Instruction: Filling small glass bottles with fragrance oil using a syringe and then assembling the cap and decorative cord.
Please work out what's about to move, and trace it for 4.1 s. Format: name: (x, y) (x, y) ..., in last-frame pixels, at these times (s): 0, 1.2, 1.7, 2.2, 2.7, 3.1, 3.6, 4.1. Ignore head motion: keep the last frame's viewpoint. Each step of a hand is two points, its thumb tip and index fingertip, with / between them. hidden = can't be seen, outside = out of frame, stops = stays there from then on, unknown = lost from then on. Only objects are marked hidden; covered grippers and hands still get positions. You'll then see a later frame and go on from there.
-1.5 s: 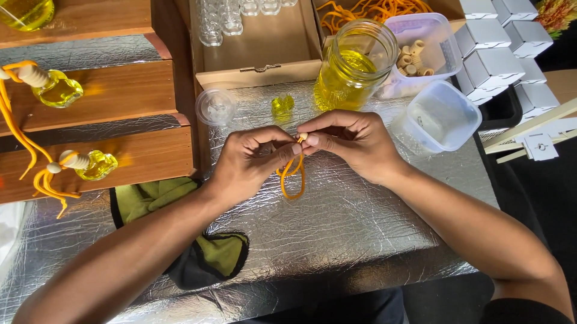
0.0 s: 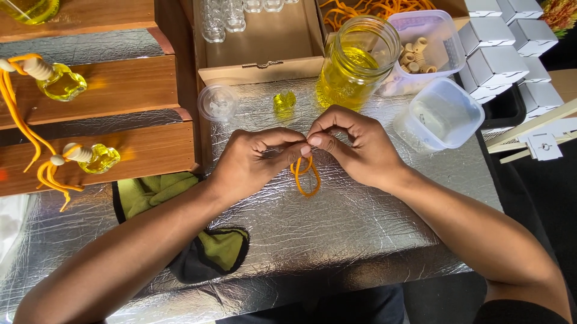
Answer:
wooden cap with orange cord and bead: (305, 166) (313, 142) (316, 137) (314, 137) (314, 138) (310, 140) (310, 150) (309, 149)
left hand: (303, 148)/(311, 142) (307, 152)/(312, 146) (310, 153)/(316, 146) (307, 153)/(310, 147) (310, 154)/(313, 150) (310, 152)/(314, 146) (306, 151)/(310, 149) (316, 153)/(316, 148)
right hand: (315, 136)/(309, 135) (330, 114)/(325, 118) (325, 116)/(320, 121) (303, 147)/(305, 144) (329, 112)/(331, 118) (313, 130)/(311, 130) (309, 137)/(309, 136) (313, 129)/(312, 131)

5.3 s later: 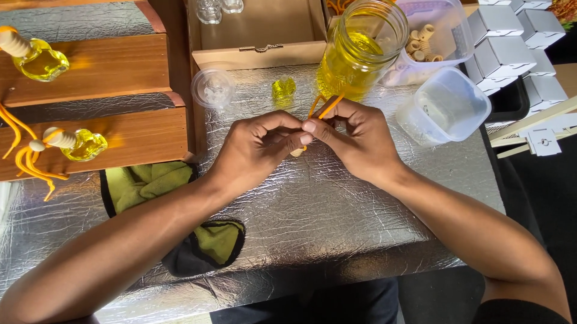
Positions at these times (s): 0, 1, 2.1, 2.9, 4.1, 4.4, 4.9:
wooden cap with orange cord and bead: (303, 140) (308, 115) (323, 89) (307, 111) (307, 118) (308, 111) (311, 114)
small glass bottle of yellow oil: (283, 89) (283, 89) (297, 126) (296, 131) stops
left hand: (306, 139)/(309, 132) (296, 121)/(282, 89) (305, 138)/(294, 100) (302, 143)/(292, 105) (300, 147)/(284, 104) (287, 126)/(299, 115) (299, 135)/(309, 118)
right hand: (309, 123)/(307, 129) (312, 114)/(312, 115) (333, 91)/(320, 82) (311, 127)/(309, 107) (306, 128)/(307, 117) (313, 118)/(312, 110) (314, 122)/(303, 106)

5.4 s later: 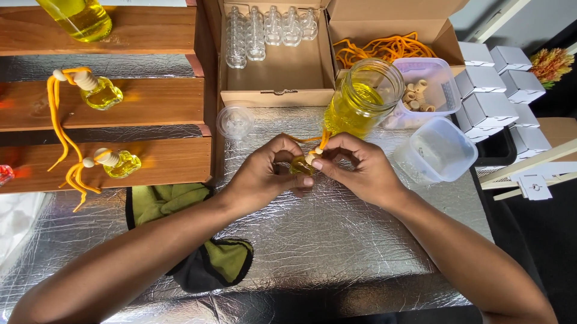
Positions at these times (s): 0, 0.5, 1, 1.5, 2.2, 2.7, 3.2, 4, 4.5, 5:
wooden cap with orange cord and bead: (316, 154) (323, 154) (321, 154) (326, 166) (326, 163) (322, 164) (323, 156) (323, 152) (324, 160) (323, 154)
small glass bottle of yellow oil: (302, 167) (310, 166) (305, 166) (307, 173) (310, 178) (308, 177) (307, 167) (307, 165) (309, 174) (306, 164)
left hand: (314, 182)/(307, 159) (309, 174)/(307, 158) (310, 177)/(318, 162) (304, 171)/(317, 180) (309, 181)/(321, 181) (311, 183)/(322, 175) (311, 185)/(313, 148) (310, 177)/(314, 159) (306, 171)/(316, 175) (309, 177)/(302, 163)
right hand: (317, 165)/(317, 156) (322, 165)/(323, 152) (322, 170)/(313, 147) (330, 169)/(320, 156) (321, 188)/(321, 162) (326, 172)/(319, 164) (324, 169)/(319, 159) (329, 164)/(320, 153) stops

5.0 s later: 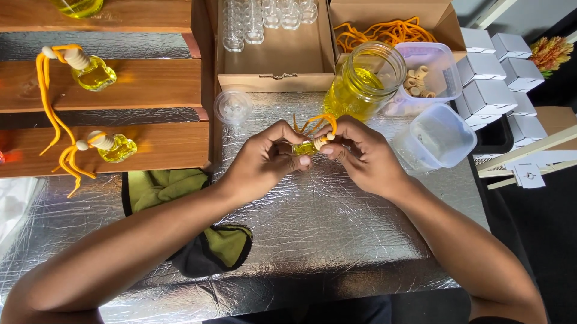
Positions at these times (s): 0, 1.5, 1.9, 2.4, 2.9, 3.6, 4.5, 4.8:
wooden cap with orange cord and bead: (323, 139) (325, 136) (326, 145) (324, 146) (321, 147) (320, 154) (320, 157) (321, 140)
small glass bottle of yellow oil: (305, 149) (306, 148) (309, 160) (310, 157) (304, 160) (303, 167) (303, 169) (304, 155)
left hand: (308, 162)/(301, 148) (305, 146)/(320, 157) (297, 140)/(322, 176) (308, 169)/(317, 156) (314, 176)/(308, 151) (313, 177)/(307, 178) (308, 176)/(303, 162) (312, 170)/(312, 158)
right hand: (326, 148)/(324, 139) (330, 145)/(321, 134) (330, 151)/(322, 141) (327, 155)/(323, 143) (323, 153)/(314, 142) (320, 160)/(310, 151) (325, 166)/(318, 157) (323, 148)/(317, 143)

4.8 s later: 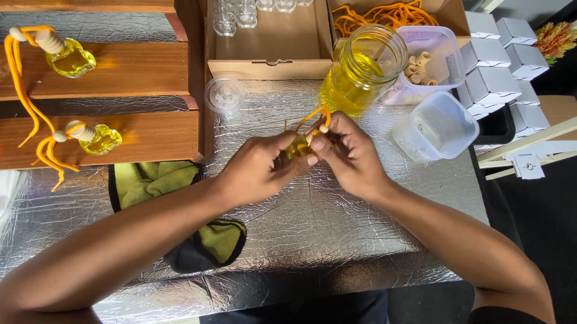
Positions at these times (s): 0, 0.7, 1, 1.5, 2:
wooden cap with orange cord and bead: (317, 131) (294, 117) (302, 110) stops
small glass bottle of yellow oil: (299, 148) (301, 130) (300, 120) stops
left hand: (307, 163)/(307, 151) (297, 142)/(296, 121) (292, 126)/(299, 111) stops
right hand: (319, 140)/(314, 135) (305, 143)/(303, 125) (307, 127)/(305, 117) (310, 120)/(311, 110) (308, 126)/(310, 115)

